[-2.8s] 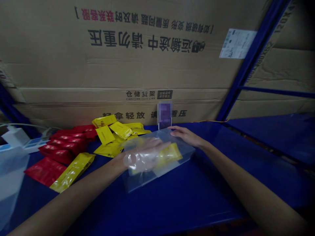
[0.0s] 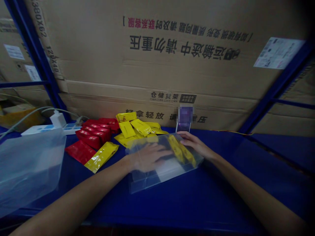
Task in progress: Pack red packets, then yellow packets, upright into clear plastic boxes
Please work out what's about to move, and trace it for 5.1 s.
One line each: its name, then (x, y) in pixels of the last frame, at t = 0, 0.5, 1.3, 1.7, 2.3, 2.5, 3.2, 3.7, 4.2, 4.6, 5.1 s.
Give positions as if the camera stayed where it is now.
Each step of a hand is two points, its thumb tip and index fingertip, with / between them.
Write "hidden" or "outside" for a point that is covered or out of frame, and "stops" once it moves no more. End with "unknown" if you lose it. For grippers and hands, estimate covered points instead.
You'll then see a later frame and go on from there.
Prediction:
clear plastic box: (163, 161) (163, 168) (174, 157) stops
yellow packet: (187, 153) (188, 154) (199, 152) stops
yellow packet: (177, 149) (180, 152) (190, 152) stops
yellow packet: (102, 157) (102, 157) (114, 150) (124, 147) (124, 162) (128, 160) (137, 152) (151, 158) (145, 157) (147, 153) (150, 154)
left hand: (165, 163)/(174, 155) (170, 166)/(181, 155) (117, 151)/(121, 146) (124, 142)/(130, 138) (125, 167)/(130, 155) (128, 165)/(138, 153) (133, 151)/(132, 150) (146, 148)/(143, 150) (138, 160)/(135, 150) (145, 163)/(133, 169) (148, 165)/(143, 166)
right hand: (180, 142)/(176, 135) (178, 147)/(174, 135) (188, 145)/(182, 136) stops

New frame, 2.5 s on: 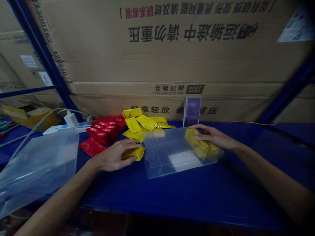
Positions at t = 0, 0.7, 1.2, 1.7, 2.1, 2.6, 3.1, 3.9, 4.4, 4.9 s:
clear plastic box: (179, 151) (179, 151) (180, 151) (179, 151) (178, 151) (179, 151) (179, 151) (178, 152) (172, 152) (171, 156)
yellow packet: (134, 154) (142, 146) (155, 152) (151, 151) (153, 147) (156, 148) (160, 152) (174, 155) (188, 143) (188, 146)
left hand: (135, 159)/(144, 147) (139, 145)/(138, 144) (151, 143)/(149, 144) (144, 154)/(140, 145) (151, 157)/(140, 162) (154, 159)/(149, 160) (154, 161)/(150, 162) (168, 156)/(174, 150) (183, 160)/(192, 156) (183, 166)/(191, 145)
right hand: (195, 138)/(189, 130) (194, 137)/(189, 130) (194, 137)/(188, 130) (194, 138)/(189, 130) (194, 137)/(188, 129) (194, 137)/(188, 129) (194, 137)/(188, 130) (193, 138)/(188, 129) (190, 136)/(186, 129) (187, 141)/(182, 131)

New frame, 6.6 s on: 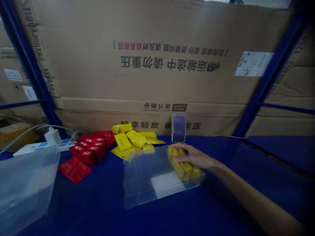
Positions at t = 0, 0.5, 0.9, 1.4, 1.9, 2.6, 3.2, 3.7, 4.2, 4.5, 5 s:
clear plastic box: (160, 174) (167, 174) (172, 173) (170, 172) (171, 172) stops
yellow packet: (123, 142) (123, 142) (122, 143) (122, 149) (126, 168) (138, 176) (143, 174) (151, 177) (152, 165) stops
yellow packet: (123, 153) (123, 153) (123, 153) (123, 153) (123, 153) (123, 153) (123, 153) (123, 153) (123, 153) (123, 153) (129, 158)
right hand: (176, 161)/(169, 148) (177, 160)/(170, 150) (182, 157)/(175, 148) stops

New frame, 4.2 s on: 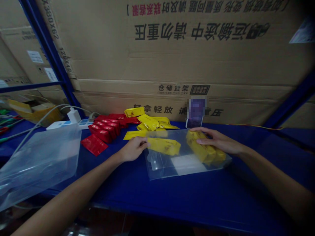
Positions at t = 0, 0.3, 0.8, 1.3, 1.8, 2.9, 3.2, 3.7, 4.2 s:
yellow packet: (136, 135) (136, 135) (142, 136) (134, 134) (133, 138) (132, 158) (132, 158) (136, 151) (139, 151)
left hand: (151, 144)/(150, 151) (151, 147)/(152, 150) (140, 141)/(141, 139) (131, 138)/(134, 131) (133, 137)/(130, 140) (133, 136)/(131, 132) (132, 157)/(139, 143) (136, 156)/(140, 148) (138, 159)/(137, 149)

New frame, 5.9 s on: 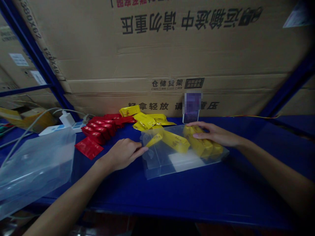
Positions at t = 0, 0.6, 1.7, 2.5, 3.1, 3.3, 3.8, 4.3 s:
yellow packet: (175, 142) (176, 141) (176, 141) (181, 140) (185, 140) stops
yellow packet: (154, 141) (160, 147) (164, 155) (173, 149) (176, 149) stops
yellow packet: (144, 120) (144, 120) (144, 120) (144, 120) (142, 118) (141, 120) (125, 160) (134, 158)
left hand: (147, 149)/(139, 155) (153, 153)/(158, 158) (159, 156)/(175, 151) (160, 161)/(171, 142) (144, 130)/(150, 121) (141, 125)/(142, 115) (140, 149)/(142, 149) (145, 147)/(148, 143)

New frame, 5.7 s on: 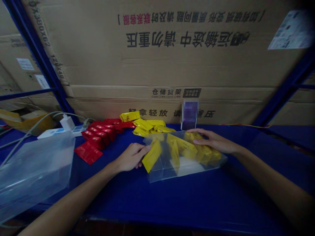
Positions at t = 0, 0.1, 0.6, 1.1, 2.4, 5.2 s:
clear plastic box: (182, 155) (182, 155) (182, 155) (181, 154) (176, 152) (175, 152)
yellow packet: (174, 155) (174, 155) (174, 155) (179, 155) (183, 149) hidden
yellow packet: (152, 155) (156, 156) (164, 160) (170, 158) (179, 148) (170, 146)
left hand: (151, 148)/(146, 161) (151, 148)/(148, 161) (151, 158)/(155, 157) (154, 166)/(162, 157) (166, 162)/(178, 154) (161, 151)/(167, 143)
right hand: (194, 141)/(187, 133) (194, 141)/(187, 133) (194, 141)/(186, 133) (194, 141)/(186, 133) (190, 139)/(184, 132) (188, 139)/(183, 136)

